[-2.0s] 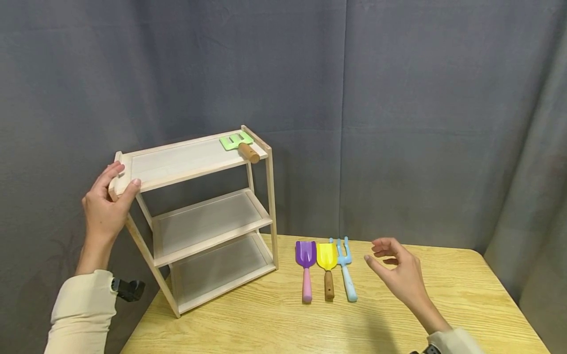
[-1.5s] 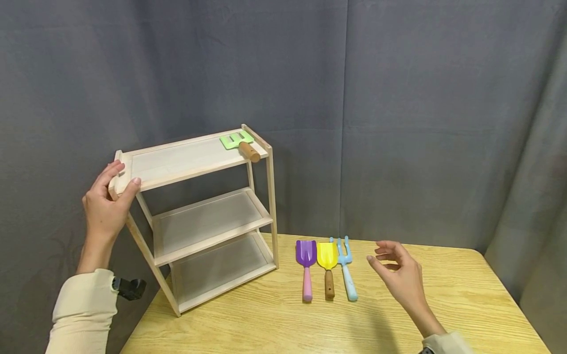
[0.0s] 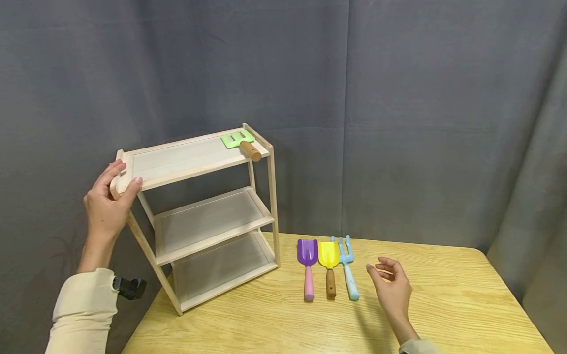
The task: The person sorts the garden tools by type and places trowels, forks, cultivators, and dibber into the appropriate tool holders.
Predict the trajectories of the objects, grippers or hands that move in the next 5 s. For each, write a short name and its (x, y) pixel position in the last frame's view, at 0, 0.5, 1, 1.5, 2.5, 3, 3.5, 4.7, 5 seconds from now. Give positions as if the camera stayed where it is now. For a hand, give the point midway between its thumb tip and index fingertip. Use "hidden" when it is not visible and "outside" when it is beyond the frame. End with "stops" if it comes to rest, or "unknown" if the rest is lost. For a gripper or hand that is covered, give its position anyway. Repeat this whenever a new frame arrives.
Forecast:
right hand: (370, 257) (366, 263) (364, 268) (363, 270) (355, 280) (353, 282) stops

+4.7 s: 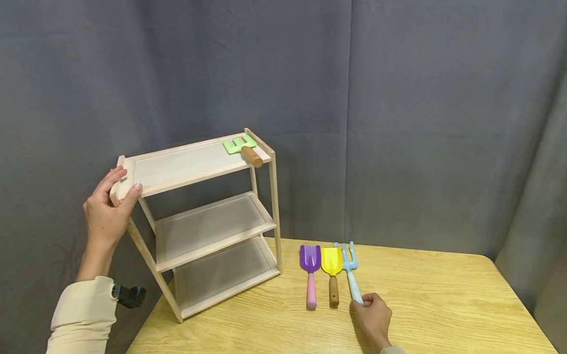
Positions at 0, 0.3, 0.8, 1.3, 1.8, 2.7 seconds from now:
light blue garden fork: (351, 274) (352, 274) (353, 273) (354, 272) (356, 270) (363, 268)
right hand: (356, 293) (358, 292) (358, 290) (361, 289) (361, 286) (368, 284)

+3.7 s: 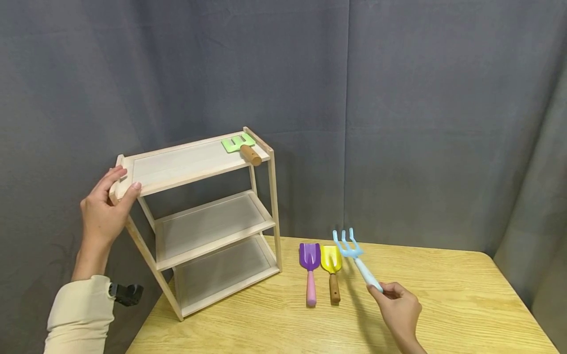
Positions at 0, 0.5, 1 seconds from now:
light blue garden fork: (358, 262) (353, 263) (346, 262)

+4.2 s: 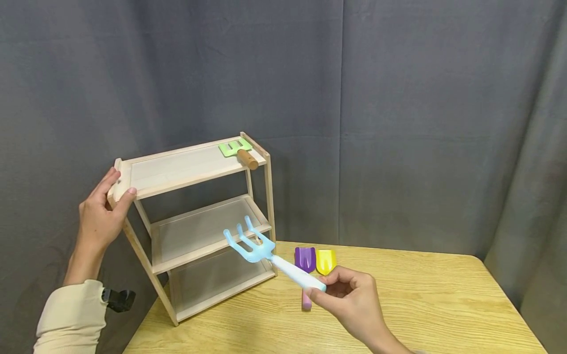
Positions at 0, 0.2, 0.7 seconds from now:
light blue garden fork: (274, 259) (268, 257) (257, 247)
right hand: (313, 284) (307, 283) (298, 276)

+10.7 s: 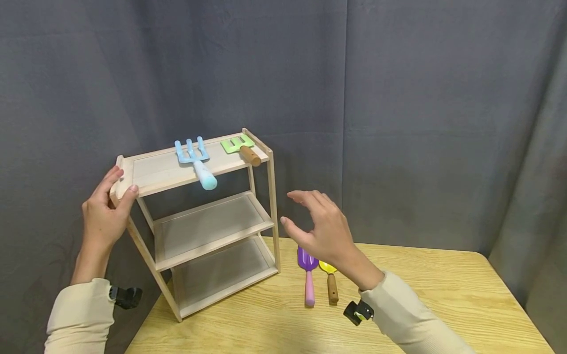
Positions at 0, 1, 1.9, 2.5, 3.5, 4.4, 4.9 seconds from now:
right hand: (287, 206) (315, 217) (335, 228) (341, 236) (345, 241) (353, 246) (354, 249)

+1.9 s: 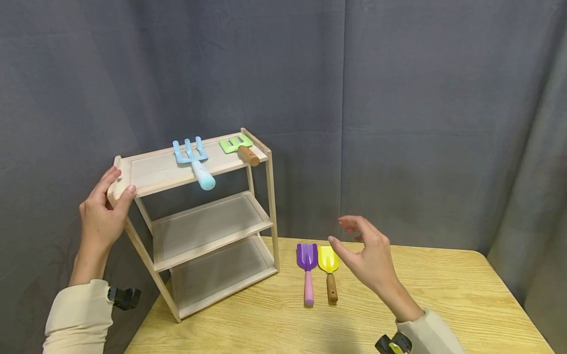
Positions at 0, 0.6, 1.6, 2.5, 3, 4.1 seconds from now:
right hand: (334, 228) (340, 235) (344, 241) (352, 245) (353, 249) (347, 259)

